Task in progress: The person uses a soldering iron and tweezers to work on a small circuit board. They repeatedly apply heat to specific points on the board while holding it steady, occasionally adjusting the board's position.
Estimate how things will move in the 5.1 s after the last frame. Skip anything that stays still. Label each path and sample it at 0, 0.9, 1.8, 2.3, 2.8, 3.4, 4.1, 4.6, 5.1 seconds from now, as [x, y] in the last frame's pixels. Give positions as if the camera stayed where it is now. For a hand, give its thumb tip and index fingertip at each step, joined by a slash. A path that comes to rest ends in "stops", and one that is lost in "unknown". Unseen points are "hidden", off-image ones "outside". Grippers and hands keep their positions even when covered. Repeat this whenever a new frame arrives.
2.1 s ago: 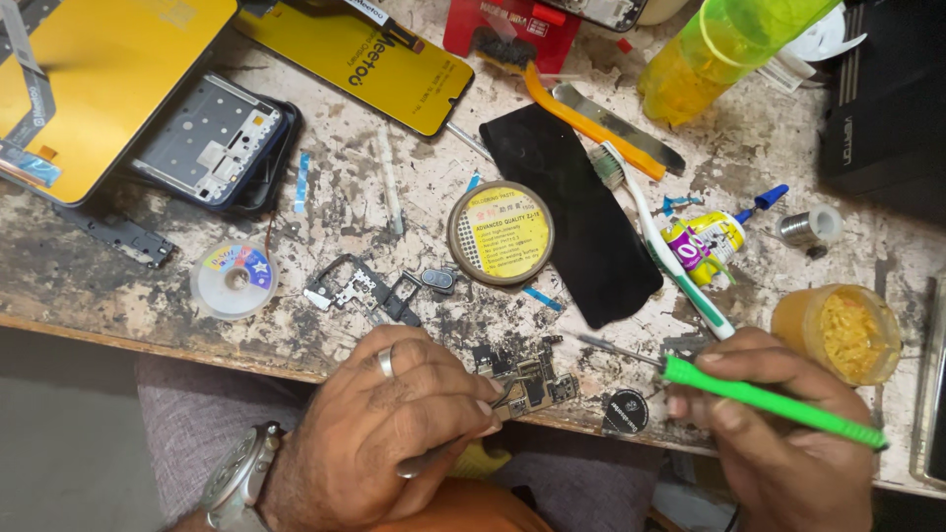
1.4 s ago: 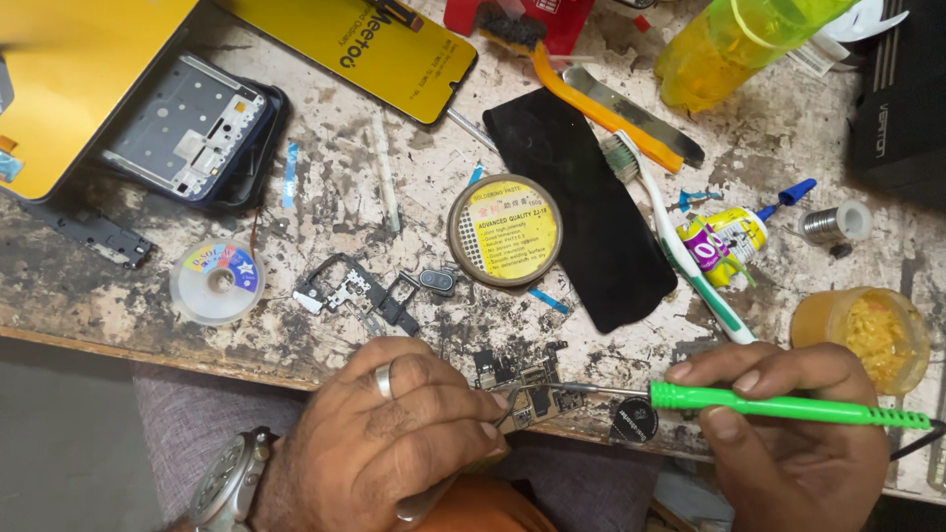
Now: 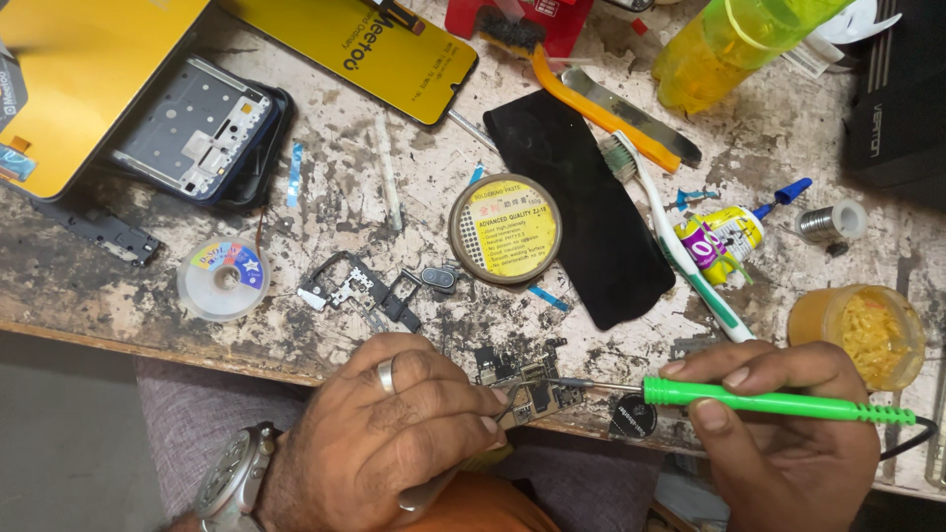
left hand: [482, 447]/[485, 422] [479, 450]/[483, 422] [479, 462]/[483, 427] [475, 457]/[484, 426] [472, 451]/[481, 421] [474, 443]/[484, 420] [472, 443]/[478, 424] [457, 464]/[482, 430] [458, 486]/[480, 430]

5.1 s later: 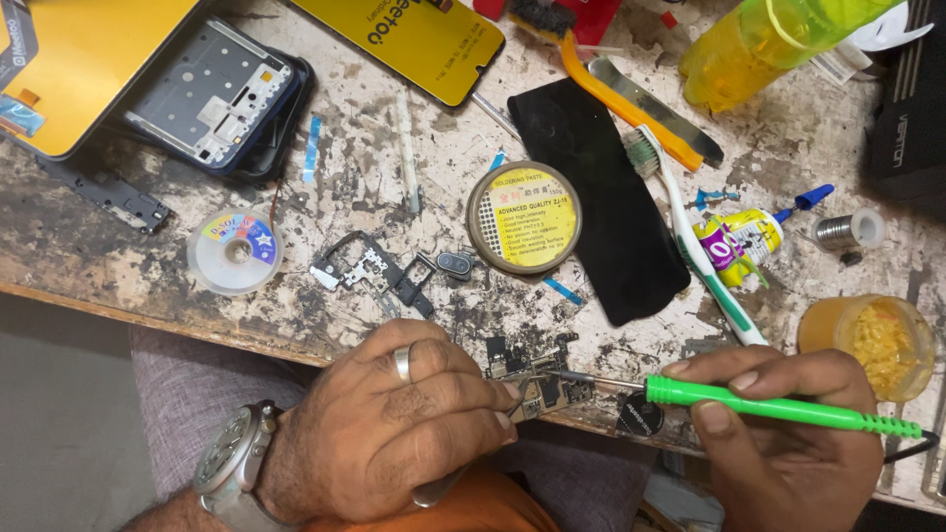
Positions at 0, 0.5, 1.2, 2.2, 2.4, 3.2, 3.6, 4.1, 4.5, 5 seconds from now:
green soldering iron: [733, 400] [731, 400] [730, 397] [738, 402] [739, 401] [761, 427] [738, 443] [741, 441] [786, 445] [742, 440]
metal tweezers: [475, 448] [475, 448] [474, 448] [476, 449] [476, 448] [468, 443] [475, 431] [479, 429] [470, 425] [453, 429]
small phone circuit board: [537, 383] [537, 383] [538, 381] [540, 384] [540, 382] [539, 385] [546, 392] [551, 393] [558, 396] [548, 388]
left hand: [473, 476]/[498, 420] [477, 473]/[498, 418] [479, 473]/[501, 422] [474, 467]/[501, 424] [478, 465]/[502, 423] [479, 434]/[494, 420] [496, 421]/[497, 414] [505, 425]/[502, 417] [509, 431]/[489, 404] [492, 430]/[473, 413]
right hand: [707, 389]/[750, 378] [703, 393]/[753, 380] [704, 386]/[748, 379] [709, 392]/[754, 388] [711, 391]/[759, 385] [738, 418]/[790, 410] [706, 429]/[762, 432] [710, 429]/[764, 431] [766, 441]/[815, 450] [718, 427]/[771, 431]

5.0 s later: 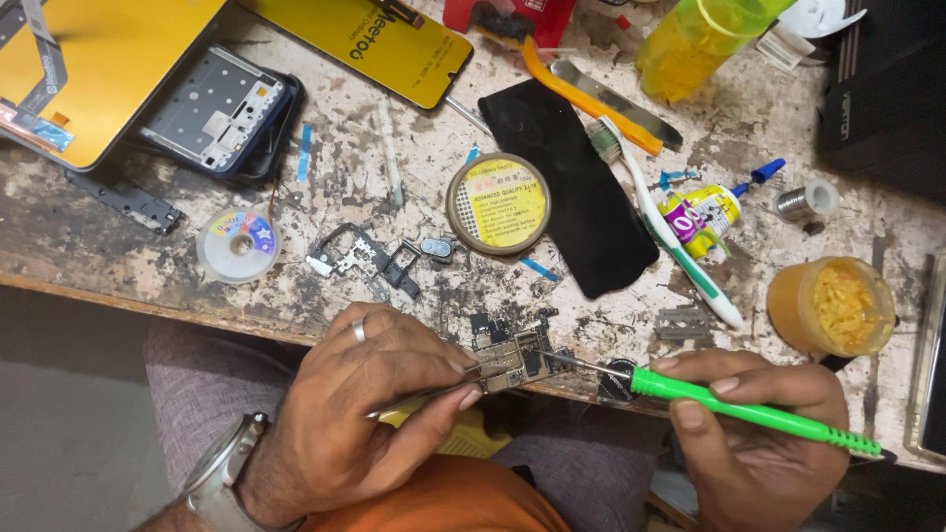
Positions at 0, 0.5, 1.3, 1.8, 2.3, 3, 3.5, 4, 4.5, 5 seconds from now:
green soldering iron: [709, 399] [701, 387] [700, 341] [697, 336] [701, 343] [697, 333] [682, 313] [692, 318] [695, 325] [707, 324]
right hand: [687, 389]/[735, 388] [677, 377]/[718, 375] [687, 343]/[714, 335] [689, 338]/[710, 326] [692, 348]/[718, 343] [686, 336]/[709, 327] [681, 315]/[688, 303] [690, 320]/[708, 317] [685, 326]/[710, 323] [700, 325]/[723, 325]

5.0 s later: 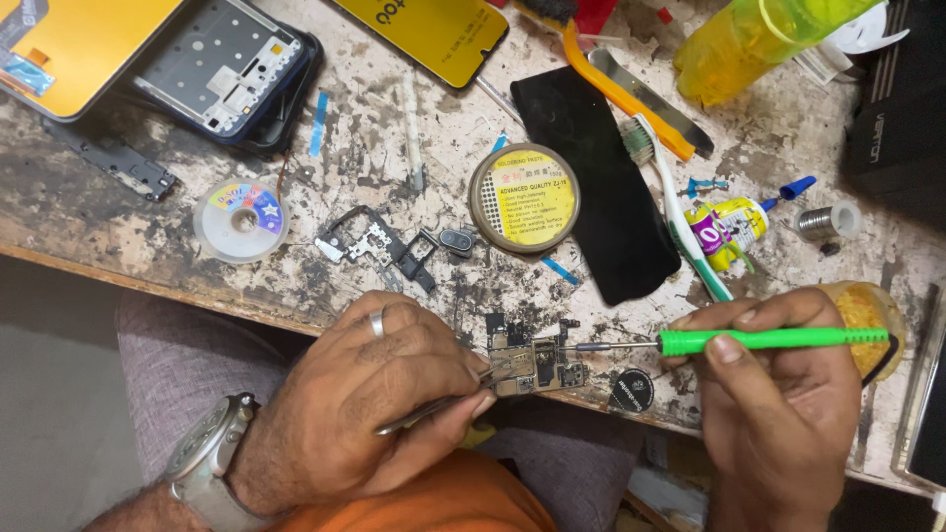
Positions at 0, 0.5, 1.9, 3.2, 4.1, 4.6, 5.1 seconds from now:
green soldering iron: [727, 341] [750, 359] [716, 376] stops
metal tweezers: [440, 405] [462, 405] [464, 408] [457, 412] [457, 413] [465, 411] [476, 405]
left hand: [482, 402]/[465, 380] [495, 406]/[488, 383] [492, 414]/[494, 392] [486, 419]/[488, 399] [486, 419]/[488, 399] [503, 407]/[498, 389] [506, 402]/[505, 386]
right hand: [720, 341]/[744, 344] [748, 360]/[770, 363] [693, 367]/[732, 366] stops

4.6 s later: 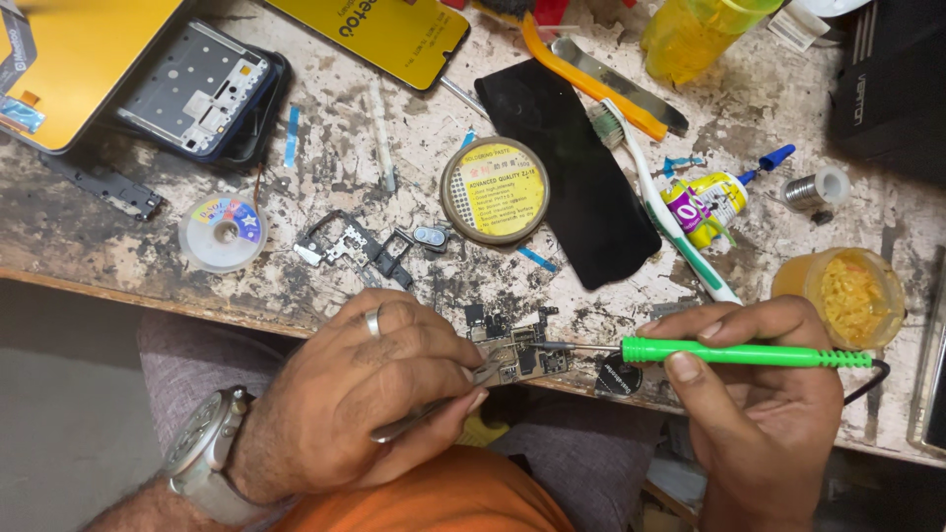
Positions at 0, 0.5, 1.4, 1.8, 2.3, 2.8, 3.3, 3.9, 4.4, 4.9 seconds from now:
green soldering iron: [702, 352] [703, 353] [703, 356] [701, 362] [701, 365] [699, 364] [705, 359] [698, 343] [690, 329] [686, 324]
right hand: [677, 350]/[717, 343] [677, 349]/[715, 345] [678, 354]/[716, 346] [674, 359]/[717, 353] [672, 364]/[716, 359] [672, 364]/[716, 359] [676, 355]/[718, 352] [678, 343]/[715, 325] [679, 332]/[703, 310] [679, 325]/[697, 307]

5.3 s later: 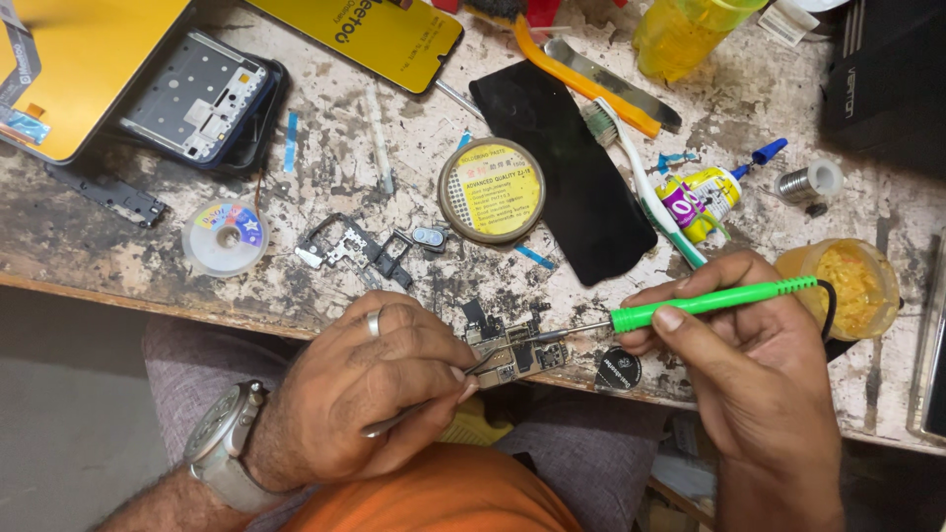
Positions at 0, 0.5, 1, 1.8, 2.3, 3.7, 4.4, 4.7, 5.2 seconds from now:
green soldering iron: [674, 310] [672, 309] [672, 309] [676, 313] [677, 315] [678, 313] [684, 313] [712, 319] [738, 332]
metal tweezers: [430, 399] [431, 402] [431, 404] [430, 405] [430, 405] [427, 394] [389, 348] [389, 307] [363, 297]
left hand: [467, 393]/[452, 381] [467, 397]/[449, 384] [464, 394]/[453, 383] [467, 399]/[454, 385] [466, 400]/[453, 386] [465, 387]/[454, 375] [444, 334]/[417, 323] [436, 314]/[405, 282] [414, 309]/[384, 273]
right hand: [670, 311]/[684, 295] [668, 308]/[680, 292] [665, 307]/[682, 293] [668, 315]/[686, 296] [670, 314]/[687, 295] [668, 317]/[688, 295] [677, 316]/[697, 294] [706, 321]/[734, 316] [735, 334]/[767, 331]

